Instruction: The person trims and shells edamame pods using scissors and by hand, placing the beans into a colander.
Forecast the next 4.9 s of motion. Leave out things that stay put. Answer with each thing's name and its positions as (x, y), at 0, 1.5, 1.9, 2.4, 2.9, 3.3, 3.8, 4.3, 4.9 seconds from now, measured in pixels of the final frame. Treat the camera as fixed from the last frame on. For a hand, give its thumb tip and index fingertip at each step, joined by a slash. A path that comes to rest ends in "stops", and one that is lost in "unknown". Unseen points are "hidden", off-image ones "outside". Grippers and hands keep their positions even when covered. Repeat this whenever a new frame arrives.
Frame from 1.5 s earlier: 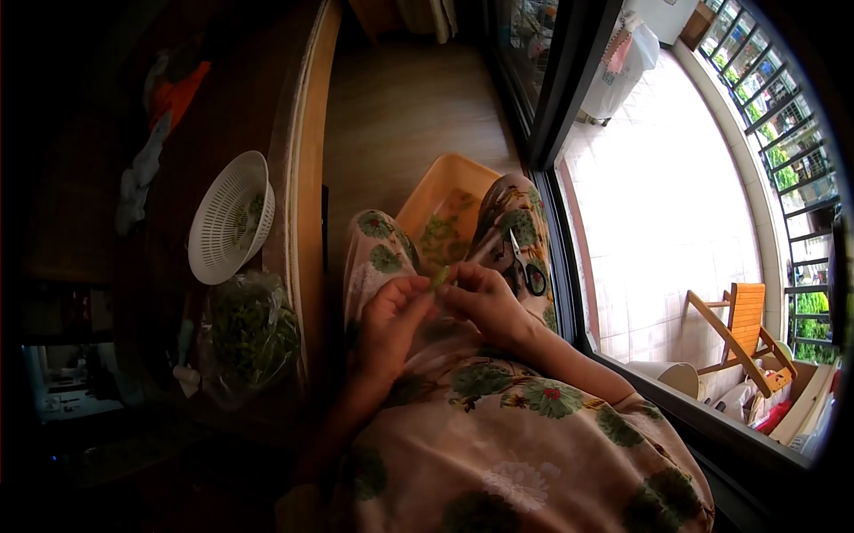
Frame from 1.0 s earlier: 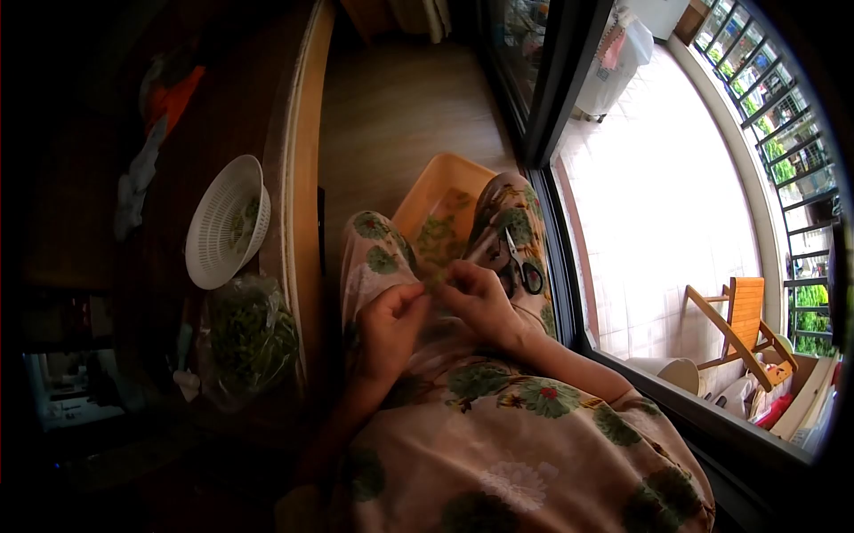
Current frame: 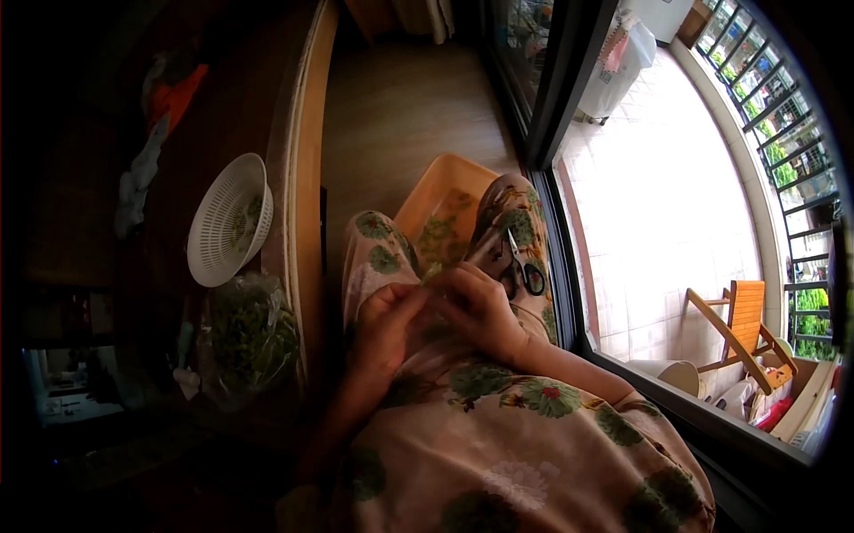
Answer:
black-handled scissors: (520, 265) (520, 265) (520, 265) (520, 265) (514, 264) (509, 263) (509, 263) (510, 263) (451, 305)
left hand: (420, 293)/(422, 290) (340, 243)/(345, 237) (191, 206)/(202, 204) (256, 328)/(248, 319) (248, 328)/(244, 330) (227, 341)/(224, 334) (268, 315)/(275, 283) (332, 294)/(356, 270) (384, 297)/(386, 325)
right hand: (440, 301)/(439, 286) (444, 288)/(431, 285) (451, 290)/(435, 288) (481, 277)/(469, 275) (496, 272)/(486, 268) (512, 272)/(508, 266) (515, 285)/(523, 268) (518, 286)/(514, 254) (475, 327)/(453, 295)

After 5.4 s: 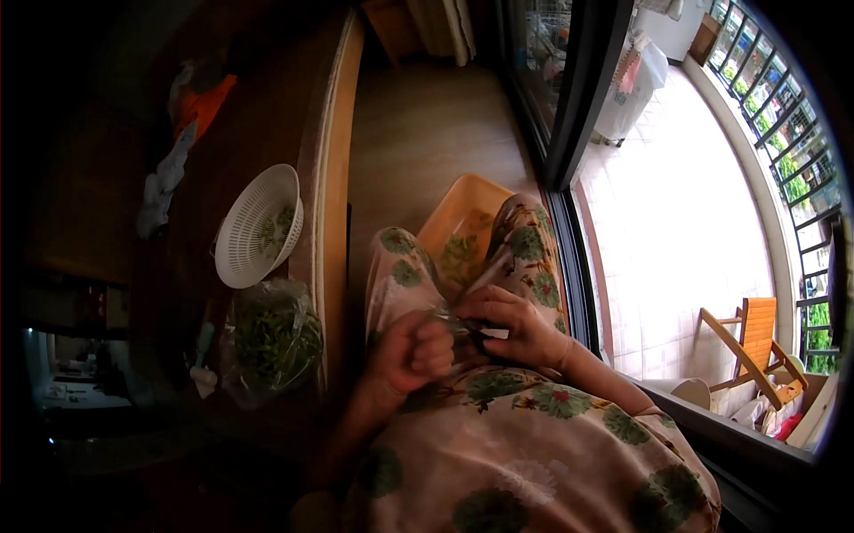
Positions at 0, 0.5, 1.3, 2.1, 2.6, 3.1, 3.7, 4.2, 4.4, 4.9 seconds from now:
black-handled scissors: (467, 326) (465, 324) (467, 325) (465, 329) (474, 333) (513, 272) (530, 270) (535, 280) stops
green edamame pod: (442, 316) (443, 307) (448, 311) (446, 317) hidden hidden hidden hidden (457, 300) (456, 307)
left hand: (427, 309)/(416, 337) (425, 305)/(430, 300) (433, 310)/(437, 309) (431, 316)/(433, 316) (434, 330)/(434, 331) (430, 311)/(435, 312) (431, 301)/(436, 300) (441, 305)/(446, 298) (450, 310)/(460, 302) (425, 295)/(432, 291)
right hand: (483, 342)/(464, 312) (474, 343)/(461, 311) (467, 350)/(463, 315) (470, 356)/(463, 321) (486, 353)/(467, 328) (523, 291)/(523, 276) (528, 298)/(534, 270) (464, 315)/(460, 302) (470, 307)/(465, 298) (468, 318)/(466, 316)

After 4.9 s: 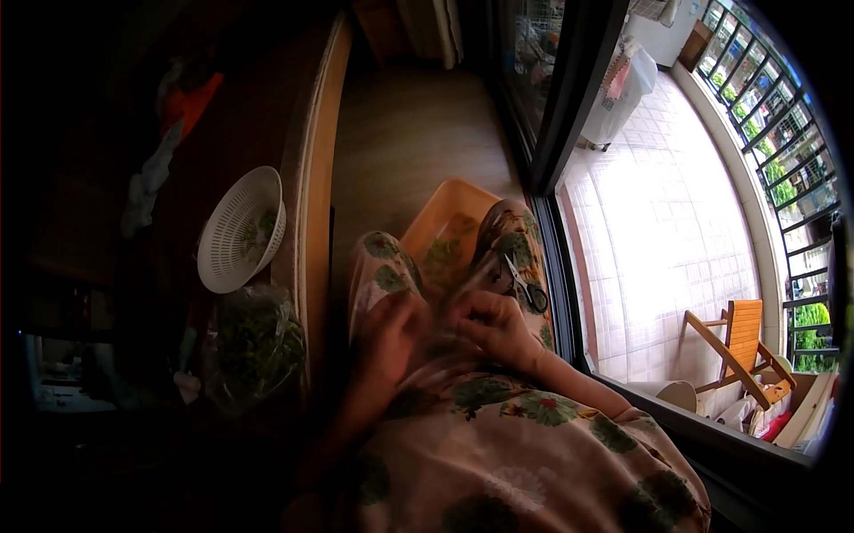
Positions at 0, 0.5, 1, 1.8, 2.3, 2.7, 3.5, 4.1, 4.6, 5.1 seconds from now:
green edamame pod: (442, 314) hidden hidden (428, 303) (422, 301) (420, 300) (423, 306) hidden hidden hidden
left hand: (410, 302)/(417, 298) (408, 308)/(417, 302) (418, 313)/(428, 306) (427, 313)/(438, 311) (422, 312)/(433, 315) (414, 306)/(430, 312) (414, 308)/(426, 320) (426, 328)/(441, 336) (407, 315)/(420, 320) (448, 328)/(459, 334)
right hand: (454, 326)/(452, 324) (454, 271)/(448, 247) (430, 307)/(427, 296) (437, 313)/(428, 298) (432, 308)/(423, 299) (431, 302)/(424, 298) (432, 311)/(429, 302) (441, 324)/(433, 325) (471, 280)/(448, 279) (488, 273)/(463, 274)

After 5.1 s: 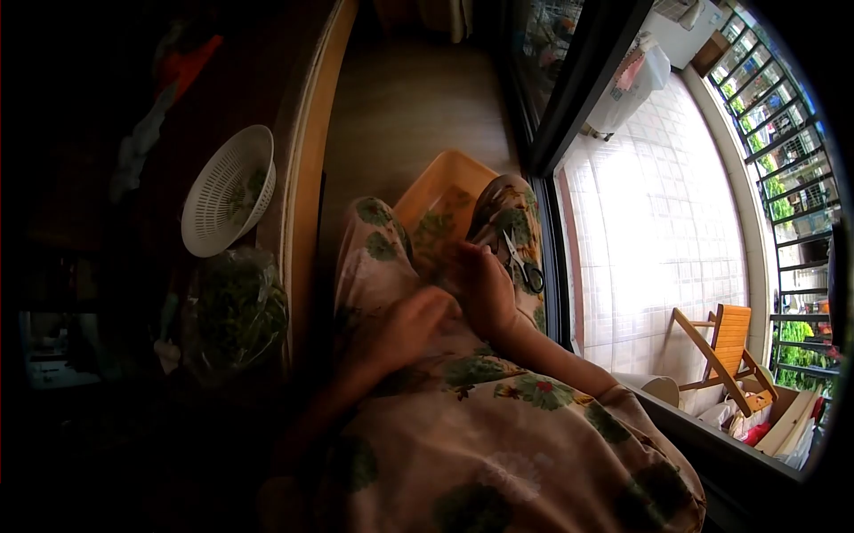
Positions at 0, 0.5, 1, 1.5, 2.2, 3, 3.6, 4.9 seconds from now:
left hand: (442, 302)/(452, 309) (495, 347)/(500, 346) (466, 322)/(466, 326) (435, 282)/(449, 286) (416, 276)/(435, 287) (431, 286)/(436, 302) (420, 275)/(425, 301) (381, 259)/(400, 269)
right hand: (486, 247)/(459, 246) (482, 253)/(458, 261) (474, 261)/(455, 273) (476, 263)/(458, 276) (447, 277)/(445, 281) (447, 292)/(447, 293) (444, 291)/(447, 285) (430, 299)/(429, 290)

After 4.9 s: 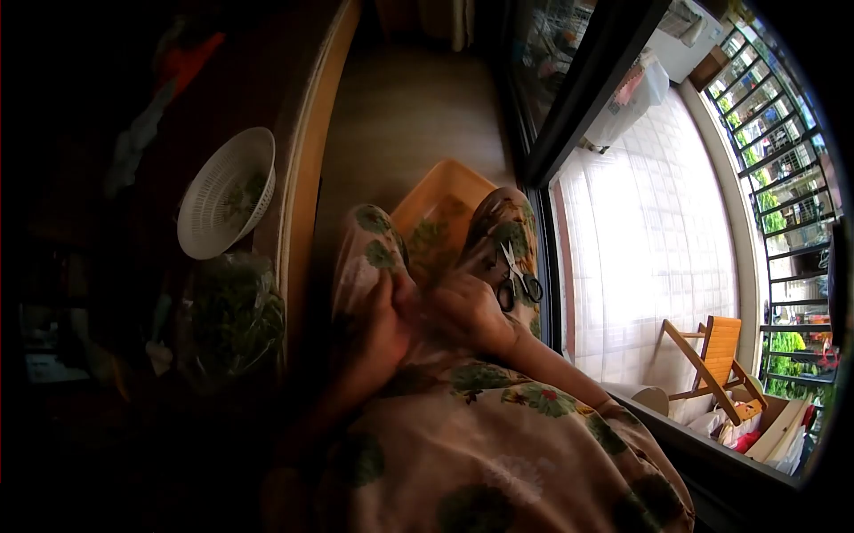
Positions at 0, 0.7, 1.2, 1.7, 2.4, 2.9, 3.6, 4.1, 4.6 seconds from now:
left hand: (382, 269)/(401, 279) (388, 272)/(404, 286) (399, 273)/(411, 297) (410, 282)/(431, 289) (410, 283)/(425, 303) (407, 283)/(418, 303) (399, 273)/(409, 300) (399, 266)/(409, 286) (402, 268)/(408, 277)
right hand: (432, 312)/(431, 302) (445, 218)/(445, 208) (426, 283)/(417, 279) (431, 290)/(426, 286) (434, 286)/(430, 291) (430, 283)/(426, 288) (424, 283)/(418, 277) (410, 271)/(410, 258) (421, 253)/(412, 251)

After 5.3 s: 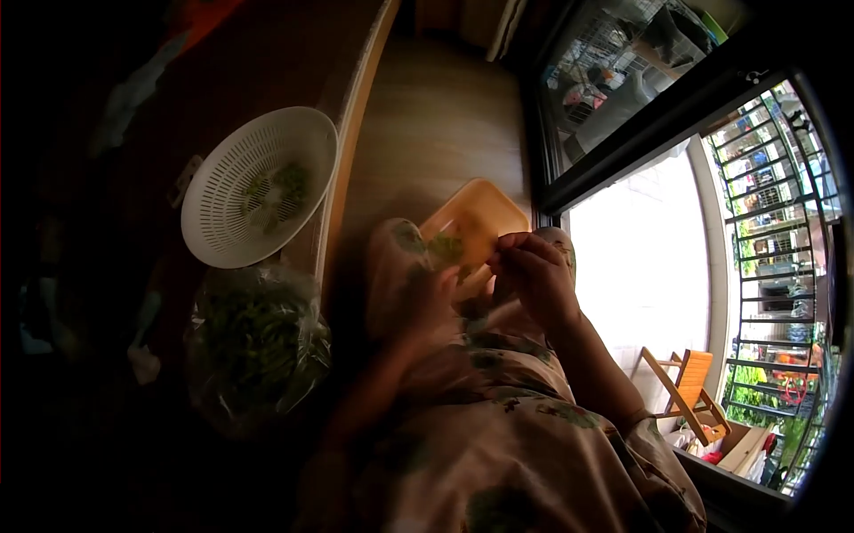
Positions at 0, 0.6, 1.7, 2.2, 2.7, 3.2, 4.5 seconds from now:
green edamame pod: hidden hidden hidden hidden hidden (389, 283) (521, 293)
left hand: (458, 279)/(458, 270) (460, 286)/(459, 281) (460, 284)/(461, 280) (458, 289)/(459, 285) (461, 292)/(463, 288) (436, 279)/(439, 267) (502, 303)/(508, 308)
right hand: (514, 248)/(502, 242) (318, 202)/(311, 191) (251, 300)/(232, 301) (272, 366)/(252, 361) (269, 378)/(254, 363) (421, 305)/(407, 290) (535, 303)/(529, 299)

